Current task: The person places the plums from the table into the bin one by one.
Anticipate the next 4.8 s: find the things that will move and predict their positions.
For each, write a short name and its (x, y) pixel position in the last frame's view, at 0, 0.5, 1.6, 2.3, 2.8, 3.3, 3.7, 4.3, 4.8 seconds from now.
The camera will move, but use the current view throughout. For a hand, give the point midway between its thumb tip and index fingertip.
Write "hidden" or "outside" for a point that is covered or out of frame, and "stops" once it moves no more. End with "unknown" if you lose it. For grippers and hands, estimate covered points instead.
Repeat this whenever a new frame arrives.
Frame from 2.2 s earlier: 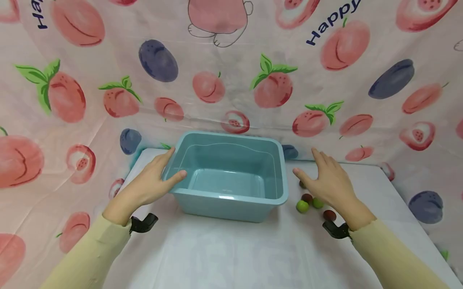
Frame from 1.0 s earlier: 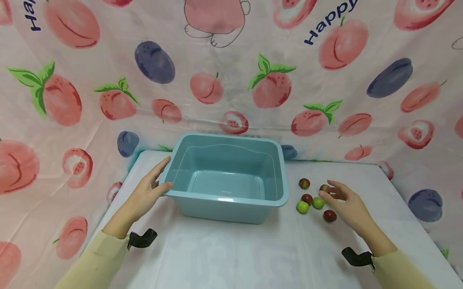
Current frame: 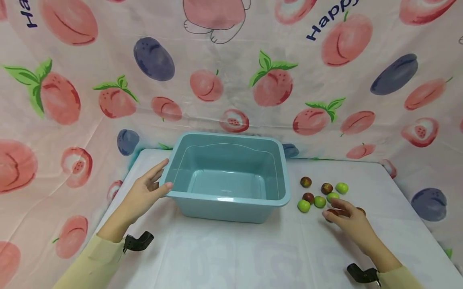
dark red plum: (330, 215) (331, 215) (334, 208) (312, 151) (273, 141) (243, 154) (238, 165) (198, 185) (198, 185)
right hand: (328, 205) (328, 208) (330, 204) (311, 150) (272, 139) (243, 156) (239, 166) (239, 162) (281, 146)

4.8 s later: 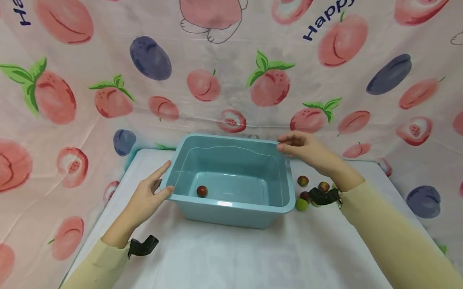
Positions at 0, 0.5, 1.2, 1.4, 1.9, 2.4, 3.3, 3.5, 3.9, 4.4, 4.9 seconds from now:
dark red plum: hidden (354, 212) (354, 212) (354, 212) (353, 211) (354, 210) (336, 170) (322, 162) (299, 154) (278, 143) (252, 145)
right hand: (278, 146) (323, 169) (350, 194) (351, 200) (354, 206) (354, 207) (337, 170) (322, 162) (299, 155) (278, 145) (254, 147)

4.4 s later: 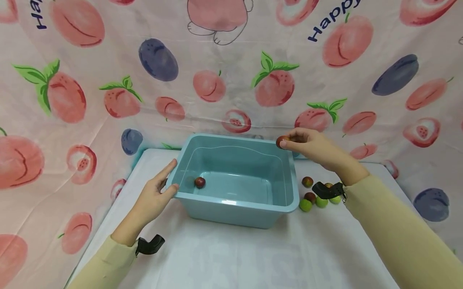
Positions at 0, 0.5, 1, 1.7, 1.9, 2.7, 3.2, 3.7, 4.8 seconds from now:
dark red plum: (282, 142) (257, 144) (240, 157) (236, 168) (235, 169) (207, 177) stops
right hand: (282, 145) (258, 147) (241, 159) (238, 170) (237, 170) (293, 143) (327, 158) (344, 168) (344, 184)

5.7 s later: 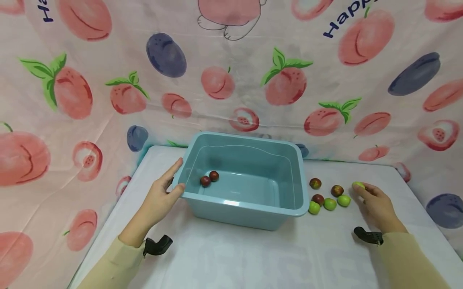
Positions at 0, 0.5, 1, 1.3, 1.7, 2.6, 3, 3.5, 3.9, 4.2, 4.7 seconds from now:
green plum: (354, 173) (355, 161) (338, 142) (317, 130) (284, 129) (244, 161) (245, 164) (221, 184) stops

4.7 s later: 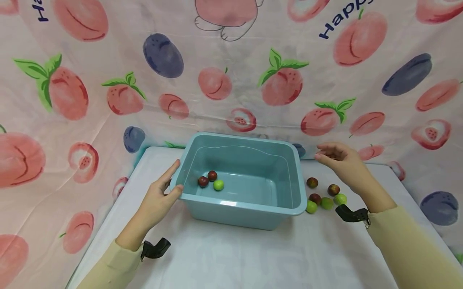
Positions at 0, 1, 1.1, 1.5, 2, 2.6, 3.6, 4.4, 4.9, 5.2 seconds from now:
green plum: (340, 200) (340, 200) (340, 200) (339, 199) (340, 198) (344, 193) (331, 159) (299, 140) (267, 137) (251, 141)
right hand: (316, 152) (344, 189) (344, 191) (342, 195) (340, 197) (344, 192) (332, 160) (298, 140) (266, 138) (251, 143)

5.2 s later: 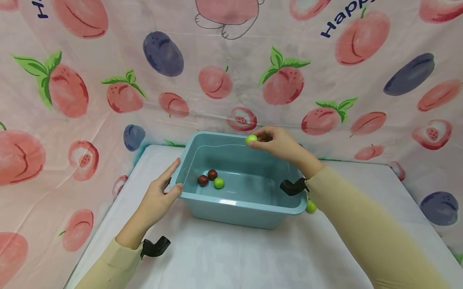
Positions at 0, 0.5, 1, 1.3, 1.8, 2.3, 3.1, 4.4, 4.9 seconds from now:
green plum: (252, 140) (246, 150) (241, 163) (239, 168) (228, 185) stops
right hand: (252, 142) (246, 152) (242, 164) (241, 170) (243, 163) (269, 147) (322, 173) (328, 200) (327, 203)

